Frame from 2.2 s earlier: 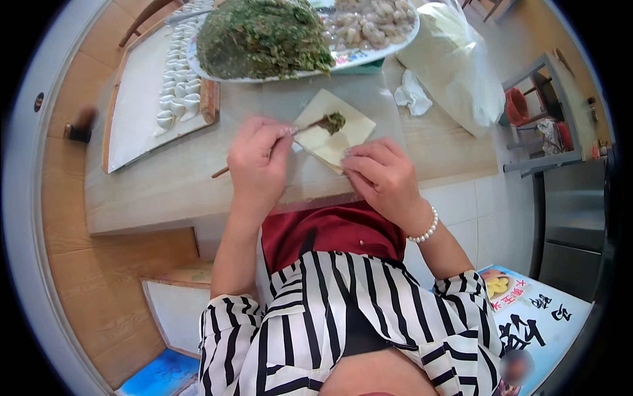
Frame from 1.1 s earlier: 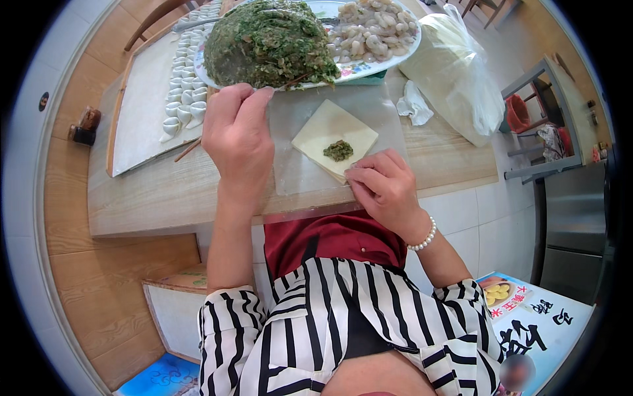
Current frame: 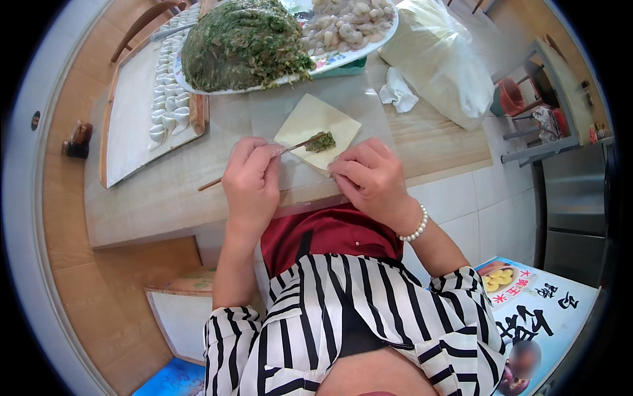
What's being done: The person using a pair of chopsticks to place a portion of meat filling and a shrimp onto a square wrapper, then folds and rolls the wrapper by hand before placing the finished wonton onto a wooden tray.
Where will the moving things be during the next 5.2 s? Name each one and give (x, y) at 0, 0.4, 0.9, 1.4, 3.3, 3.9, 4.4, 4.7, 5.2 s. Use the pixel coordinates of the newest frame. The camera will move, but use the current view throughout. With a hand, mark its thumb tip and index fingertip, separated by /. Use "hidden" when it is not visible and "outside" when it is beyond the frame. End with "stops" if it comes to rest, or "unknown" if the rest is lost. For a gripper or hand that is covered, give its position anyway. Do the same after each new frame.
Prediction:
thin wooden filling stick: (261, 161) (220, 148) (228, 86) (252, 109) (269, 141) (270, 147) (274, 144) (286, 154) (264, 190)
square wonton wrapper: (316, 134) (316, 134) (316, 134) (316, 134) (319, 132) (318, 126) (315, 121) (335, 119) (341, 110)
raw peeled shrimp: hidden hidden (334, 58) (356, 76) (329, 136) hidden hidden hidden hidden
left hand: (276, 161)/(279, 153) (251, 139)/(258, 127) (273, 80)/(275, 77) (279, 103)/(285, 92) (282, 137)/(287, 129) (286, 145)/(292, 137) (280, 137)/(281, 129) (295, 147)/(295, 142) (274, 167)/(283, 162)
right hand: (341, 172)/(335, 169) (341, 173)/(341, 172) (364, 112)/(367, 111) (346, 87)/(347, 81) (338, 159)/(334, 155) (316, 127)/(324, 117) (325, 104)/(332, 88) (332, 133)/(327, 129) (324, 127)/(324, 104)

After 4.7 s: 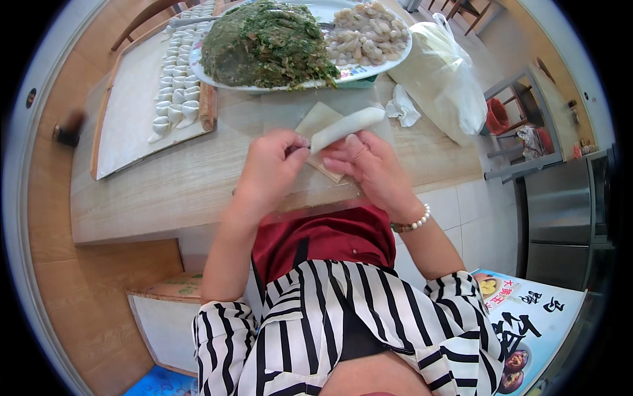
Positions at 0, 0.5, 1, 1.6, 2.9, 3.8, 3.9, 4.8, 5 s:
thin wooden filling stick: (293, 158) (271, 192) (258, 182) (246, 156) (229, 163) (121, 91) (127, 77) (169, 40) (172, 43)
square wonton wrapper: (344, 128) (355, 120) (301, 155) (290, 162) (268, 147) (136, 94) (144, 79) (177, 39) hidden
left hand: (303, 151)/(303, 147) (284, 169)/(292, 165) (266, 151)/(276, 152) (267, 124)/(267, 134) (252, 138)/(258, 133) (134, 91)/(133, 97) (140, 73)/(138, 78) (177, 36)/(172, 45) (179, 25)/(179, 40)
right hand: (341, 141)/(334, 137) (337, 134)/(335, 113) (328, 140)/(321, 141) (328, 172)/(314, 174) (290, 145)/(280, 133) (378, 154)/(380, 147) (385, 159)/(387, 153) (382, 172)/(380, 167) (380, 171)/(379, 166)

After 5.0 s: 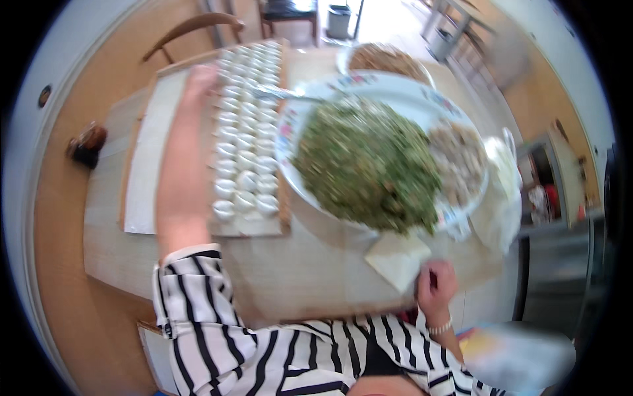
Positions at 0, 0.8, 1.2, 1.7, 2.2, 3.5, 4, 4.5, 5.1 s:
thin wooden filling stick: (211, 84) (336, 243) (342, 241) (346, 255) (343, 271) (332, 275) (339, 274) (329, 280) (340, 268)
portion of green meat filling: hidden hidden (410, 200) (397, 229) (386, 256) (385, 252) (385, 251) (383, 249) (386, 254)
left hand: (218, 61)/(216, 79) (361, 224)/(370, 219) (365, 225)/(376, 219) (358, 248)/(370, 245) (353, 258)/(362, 255) (345, 265)/(352, 263) (346, 271)/(351, 268) (334, 277)/(339, 275) (352, 263)/(360, 261)
right hand: (424, 269)/(426, 267) (397, 278)/(401, 276) stops

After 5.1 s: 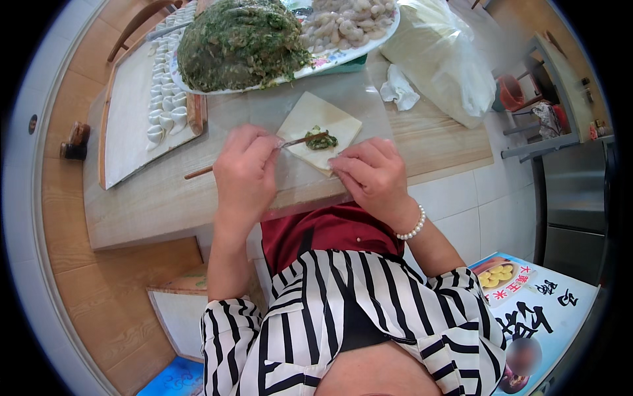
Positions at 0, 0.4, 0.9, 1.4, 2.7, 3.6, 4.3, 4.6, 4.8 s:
thin wooden filling stick: (257, 153) (251, 147) (227, 134) (253, 79) (268, 161) (267, 146) (271, 145) (271, 139) (283, 149)
square wonton wrapper: (318, 133) (318, 133) (318, 133) (318, 133) (318, 133) (317, 129) (318, 122) (319, 118) (336, 118)
raw peeled shrimp: hidden hidden hidden (354, 50) (335, 139) hidden hidden hidden hidden
left hand: (272, 149)/(278, 144) (263, 142)/(267, 135) (270, 119)/(276, 110) (298, 71)/(294, 69) (285, 156)/(288, 150) (285, 142)/(289, 135) (284, 141)/(288, 133) (279, 138)/(280, 130) (293, 147)/(292, 138)
right hand: (343, 169)/(337, 165) (343, 168)/(338, 164) (339, 169)/(340, 167) (358, 115)/(361, 112) (351, 153)/(355, 145) (328, 136)/(332, 134) (329, 125)/(332, 118) (337, 105)/(342, 94) (329, 130)/(323, 128)

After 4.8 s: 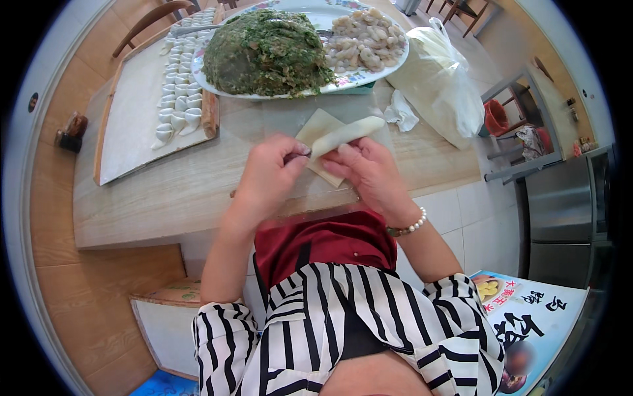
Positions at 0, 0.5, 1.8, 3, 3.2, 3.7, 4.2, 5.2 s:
thin wooden filling stick: (293, 160) (271, 192) (255, 154) (241, 170) (225, 195) (130, 93) hidden hidden
square wonton wrapper: (345, 135) (347, 123) (303, 158) (275, 142) (257, 165) (149, 94) (179, 55) hidden
left hand: (303, 159)/(302, 151) (283, 172)/(290, 169) (283, 133)/(283, 140) (266, 152)/(274, 149) (238, 165)/(246, 165) (142, 88)/(142, 97) (173, 54)/(170, 58) (164, 80)/(170, 65)
right hand: (339, 144)/(333, 143) (334, 138)/(329, 117) (324, 173)/(321, 173) (280, 131)/(281, 140) (241, 141)/(249, 146) (371, 165)/(373, 159) (381, 176)/(380, 172) (355, 187)/(351, 175)

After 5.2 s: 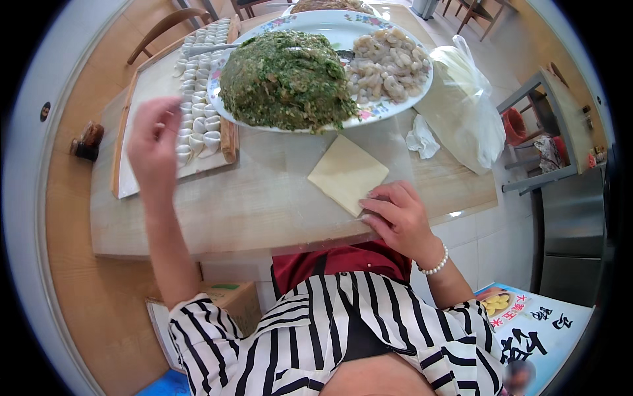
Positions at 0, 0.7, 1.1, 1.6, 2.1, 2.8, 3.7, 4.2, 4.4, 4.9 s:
thin wooden filling stick: hidden (231, 173) (251, 171) (292, 188) (279, 198) (289, 190) (283, 206) (283, 213) stops
portion of green meat filling: hidden hidden (315, 125) (349, 179) (347, 184) (349, 180) (348, 185) (348, 181) stops
left hand: (175, 111)/(179, 95) (255, 150)/(261, 139) (269, 151)/(270, 143) (304, 186)/(308, 181) (292, 195)/(294, 191) (303, 182)/(305, 179) (299, 201)/(303, 197) (296, 208)/(299, 204) stops
right hand: (370, 213)/(366, 203) (357, 213)/(357, 206) stops

